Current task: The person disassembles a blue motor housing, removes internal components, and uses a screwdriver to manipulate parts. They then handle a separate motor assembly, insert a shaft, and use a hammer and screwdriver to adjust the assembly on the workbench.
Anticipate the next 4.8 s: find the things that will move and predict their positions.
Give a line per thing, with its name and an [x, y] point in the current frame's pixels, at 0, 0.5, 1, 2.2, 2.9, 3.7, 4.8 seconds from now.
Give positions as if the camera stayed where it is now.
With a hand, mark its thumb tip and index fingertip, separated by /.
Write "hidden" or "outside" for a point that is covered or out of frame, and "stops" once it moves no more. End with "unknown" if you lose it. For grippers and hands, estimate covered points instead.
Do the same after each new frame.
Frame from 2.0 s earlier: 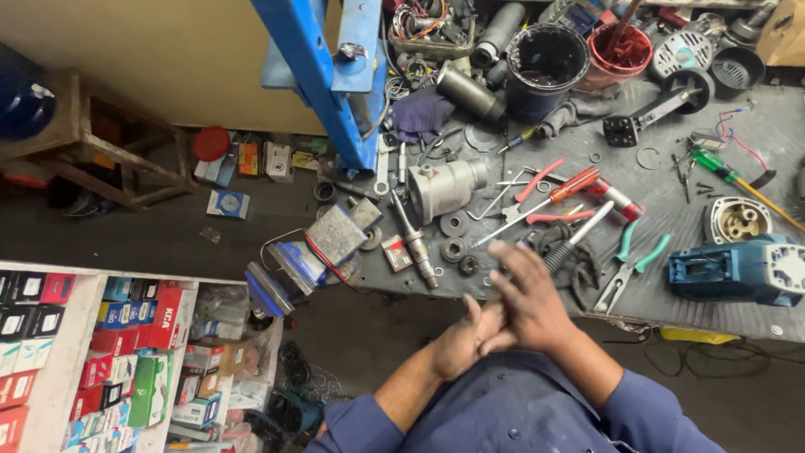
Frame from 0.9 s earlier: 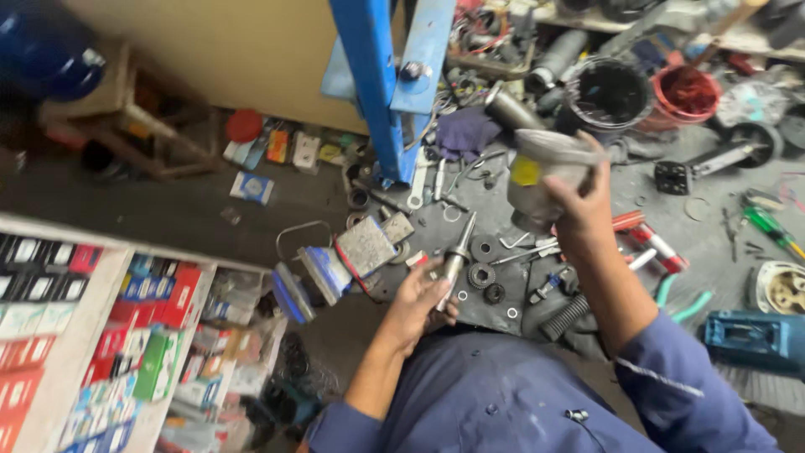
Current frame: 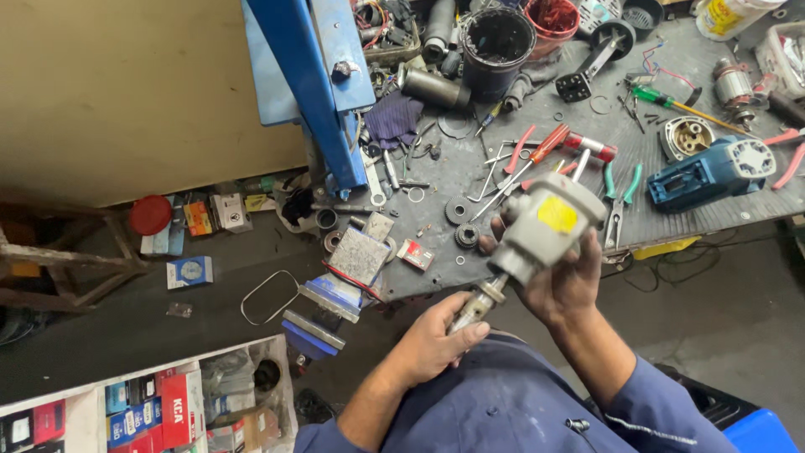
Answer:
grey metal gear housing with yellow label: [548, 224] [476, 390] [447, 391] [501, 292] [524, 270] [539, 250] [550, 252]
steel spindle shaft: [478, 306] [466, 388] [448, 394] hidden hidden [491, 237] [497, 259]
dark steel gear: [458, 210] [458, 210] [454, 211] [515, 257] [547, 249] hidden hidden
left hand: [483, 332]/[487, 311] [459, 375]/[458, 342] [449, 374]/[450, 351] [483, 295]/[474, 257] [485, 278]/[485, 241] [469, 281]/[490, 215] [481, 291]/[469, 280]
right hand: [590, 234]/[534, 195] [499, 450]/[483, 341] [456, 229]/[455, 196] [549, 294]/[524, 278] [544, 280]/[536, 258] [542, 265]/[534, 242] [533, 265]/[524, 244]

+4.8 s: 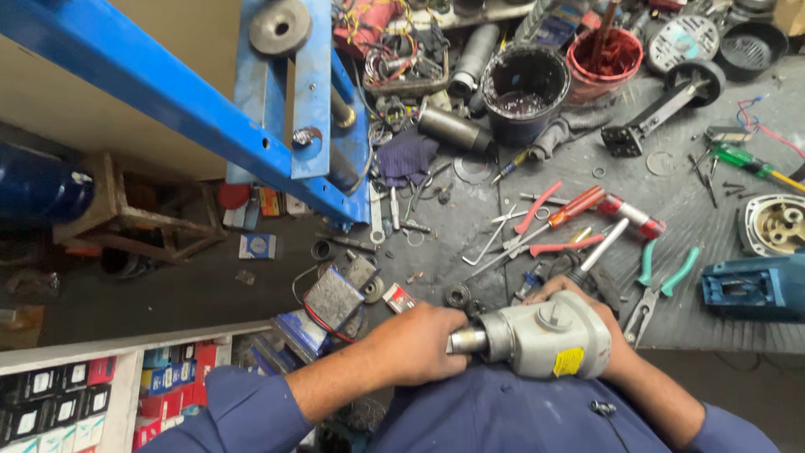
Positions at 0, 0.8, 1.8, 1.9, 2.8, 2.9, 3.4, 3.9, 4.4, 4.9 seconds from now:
grey metal gear housing with yellow label: [548, 337] [568, 321] [483, 318] [466, 329] [353, 333] [352, 334] [326, 391] [370, 328] [361, 381] [380, 328]
steel spindle shaft: [467, 341] [498, 338] [408, 348] [394, 350] [381, 329] [378, 330] [366, 380] [388, 332] [380, 381] [387, 334]
dark steel gear: hidden hidden hidden hidden [347, 322] [347, 323] [326, 367] [364, 326] [353, 361] [372, 326]
left hand: [461, 360]/[454, 343] [494, 362]/[496, 321] [423, 361]/[413, 329] [412, 361]/[405, 332] [347, 318]/[354, 294] [350, 321]/[356, 295] [340, 341]/[345, 324] [350, 322]/[362, 302] [337, 328]/[346, 314] [341, 337]/[349, 278]
right hand: [538, 340]/[533, 314] [539, 321]/[534, 303] [536, 332]/[508, 279] [522, 382]/[492, 260] [329, 371]/[325, 288] [327, 371]/[322, 299] [294, 405]/[285, 348] [344, 348]/[378, 312] [370, 329]/[346, 307] [419, 314]/[388, 275]

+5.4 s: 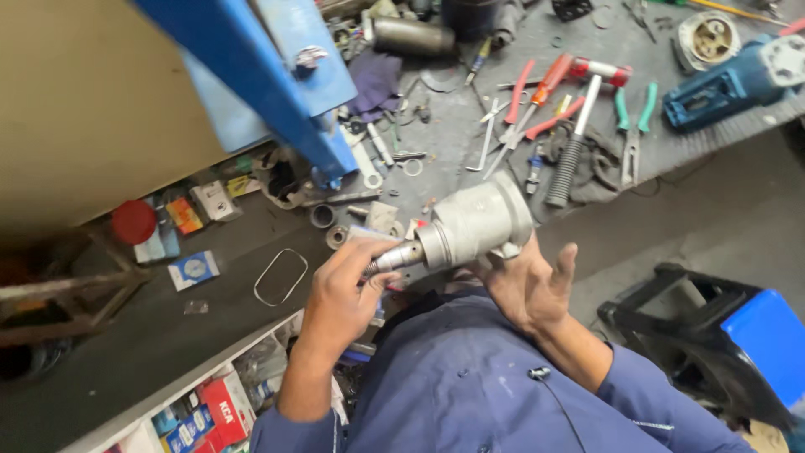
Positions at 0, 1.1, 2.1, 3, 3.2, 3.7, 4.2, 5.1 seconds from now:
grey metal gear housing with yellow label: [478, 223] [545, 271] [726, 152] [660, 143] stops
steel spindle shaft: [395, 258] [547, 279] [803, 122] [731, 118] [729, 123] [761, 108] stops
left hand: [397, 276]/[392, 244] [453, 251]/[491, 245] [724, 187]/[731, 134] [609, 111]/[611, 97] [605, 27]/[600, 28] [615, 19]/[609, 24] [605, 18]/[598, 24] [706, 121]/[688, 118]
right hand: [574, 250]/[505, 203] [552, 341]/[601, 227] [656, 207]/[682, 141] [631, 183]/[671, 121] [642, 184]/[675, 124] [695, 177]/[743, 141] [719, 172]/[769, 139] [736, 140]/[752, 110]

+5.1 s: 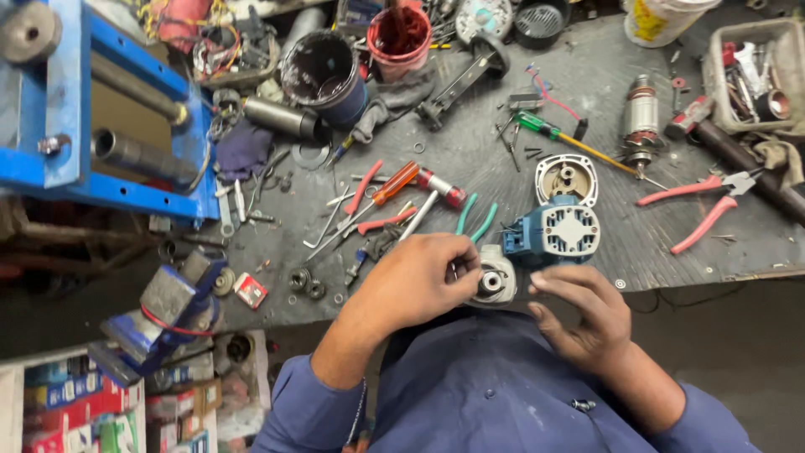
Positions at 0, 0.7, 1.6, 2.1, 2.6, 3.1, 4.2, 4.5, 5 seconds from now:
grey metal gear housing with yellow label: [493, 276] [488, 276] [478, 273] [465, 264] [470, 261] [469, 260] [475, 265] [484, 267] [491, 270]
steel spindle shaft: [492, 281] [494, 280] [506, 284] [503, 276] [502, 269] [487, 268] [505, 268] stops
orange-handled screwdriver: [375, 204] [375, 204] [375, 204] [375, 204] [357, 193] [309, 197] stops
red-handled circlip pliers: [365, 211] [365, 211] [365, 211] [365, 211] [365, 211] [364, 207] [418, 184] [461, 167] [497, 174]
left hand: [476, 274]/[470, 265] [471, 282]/[474, 260] [340, 259]/[337, 249] [344, 252]/[339, 232] [324, 226]/[325, 219] [366, 239]/[340, 197] [428, 202]/[460, 115] [491, 188]/[500, 134] [537, 187]/[533, 135]
right hand: [531, 301]/[539, 277] [500, 311]/[509, 262] [477, 301]/[508, 253] [474, 284]/[489, 259] [483, 295]/[505, 247] [517, 306]/[524, 264] [499, 296]/[497, 284] [502, 296]/[496, 284] [510, 300]/[492, 284]

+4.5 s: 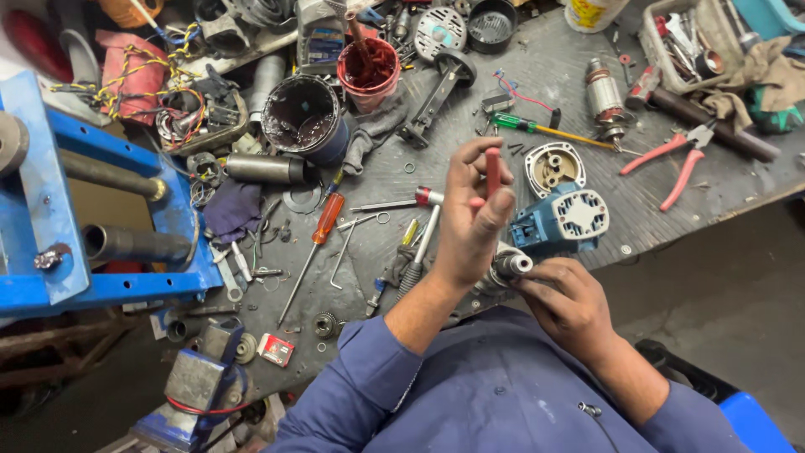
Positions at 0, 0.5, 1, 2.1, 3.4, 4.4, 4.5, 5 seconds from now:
red-handled circlip pliers: [488, 186] [513, 183] [524, 174] [517, 192] [533, 192] [528, 190] [525, 189] [522, 194]
left hand: [508, 197]/[495, 143] [546, 185]/[522, 137] [563, 176]/[534, 134] [558, 196]/[525, 148] [577, 210]/[539, 140] [570, 206]/[537, 144] [566, 203]/[533, 143] [561, 202]/[529, 154]

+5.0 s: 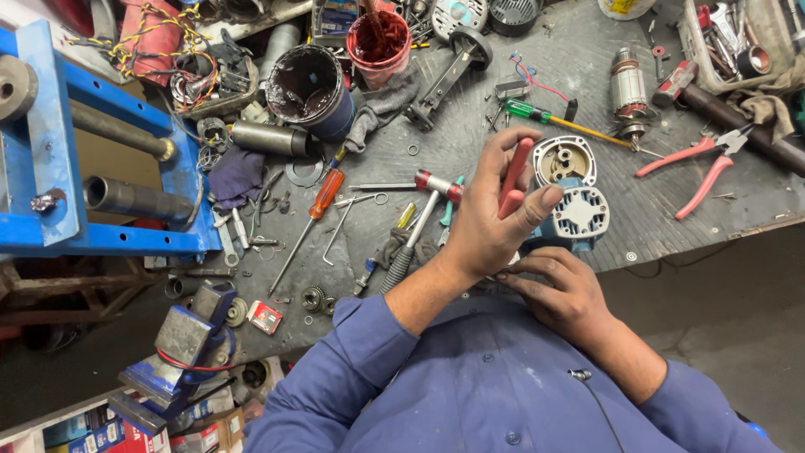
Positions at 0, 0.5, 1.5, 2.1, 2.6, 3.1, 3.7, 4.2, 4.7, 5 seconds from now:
red-handled circlip pliers: [513, 182] [502, 198] [518, 194] [497, 237] [475, 256] [484, 251] [504, 265] [485, 268] [474, 259] [474, 266]
green-handled screwdriver with yellow shaft: [550, 118] [550, 118] [550, 118] [550, 118] [550, 118] [550, 118] [550, 118] [550, 118] [513, 113] [541, 111]
left hand: [556, 195]/[532, 142] [545, 226]/[529, 150] [559, 218]/[539, 161] [518, 243]/[515, 216] [505, 267]/[498, 227] [506, 271]/[500, 200] [528, 261]/[534, 226] [508, 293]/[517, 212] [490, 287]/[499, 207] [488, 298]/[497, 222]
right hand: [520, 284]/[502, 276] [521, 287]/[505, 277] [522, 288]/[505, 280] [527, 295]/[510, 278] [524, 294]/[508, 276] [518, 282]/[532, 243] [511, 262]/[502, 257] [624, 145]/[624, 135] [522, 121]/[523, 109] [529, 117]/[535, 96]

